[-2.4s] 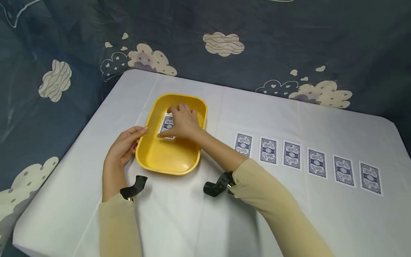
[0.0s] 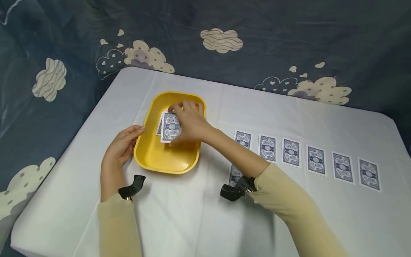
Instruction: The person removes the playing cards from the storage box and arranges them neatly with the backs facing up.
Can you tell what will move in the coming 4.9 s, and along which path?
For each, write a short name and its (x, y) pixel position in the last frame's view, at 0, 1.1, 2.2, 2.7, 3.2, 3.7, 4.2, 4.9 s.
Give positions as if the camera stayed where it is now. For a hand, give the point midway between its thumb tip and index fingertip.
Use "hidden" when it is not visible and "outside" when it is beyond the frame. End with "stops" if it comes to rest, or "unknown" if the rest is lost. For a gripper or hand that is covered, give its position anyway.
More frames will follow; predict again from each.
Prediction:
blue-backed playing card: (171, 128) (271, 185) stops
blue-backed playing card: (163, 124) (163, 124) (163, 124) (163, 124) (166, 127) (166, 127) (165, 125) (175, 108)
right hand: (176, 128) (276, 186) (207, 130) (172, 125) (172, 127) (171, 127) (172, 126) (181, 109)

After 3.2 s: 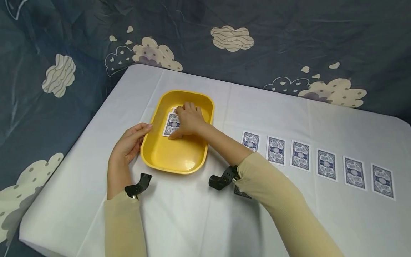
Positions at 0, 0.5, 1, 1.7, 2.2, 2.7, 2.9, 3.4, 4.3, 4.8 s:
blue-backed playing card: (173, 126) (173, 126) (172, 124) (183, 107) (267, 129) (310, 189) (306, 195) stops
right hand: (180, 126) (179, 126) (179, 126) (190, 109) (273, 131) (314, 190) (312, 197) (312, 197) (260, 145) (197, 122)

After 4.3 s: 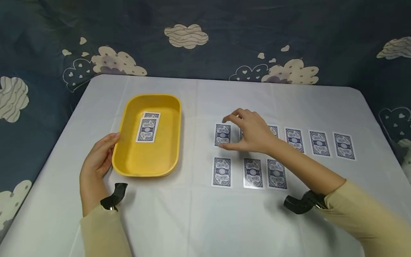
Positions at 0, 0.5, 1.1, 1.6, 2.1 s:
right hand: (227, 134) (163, 123) (152, 132) (149, 130) unknown

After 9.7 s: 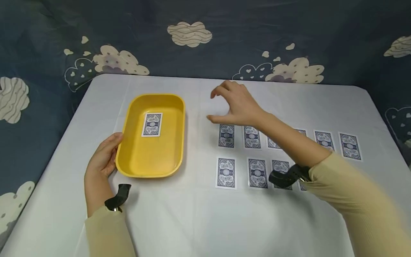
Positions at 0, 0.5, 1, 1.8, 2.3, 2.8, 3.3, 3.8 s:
blue-backed playing card: (152, 124) (152, 124) (149, 127) (148, 131) (148, 137) (148, 147) (146, 156) hidden
right hand: (217, 109) (154, 117) (155, 128) (153, 131) (155, 137) (155, 147) (157, 156) unknown

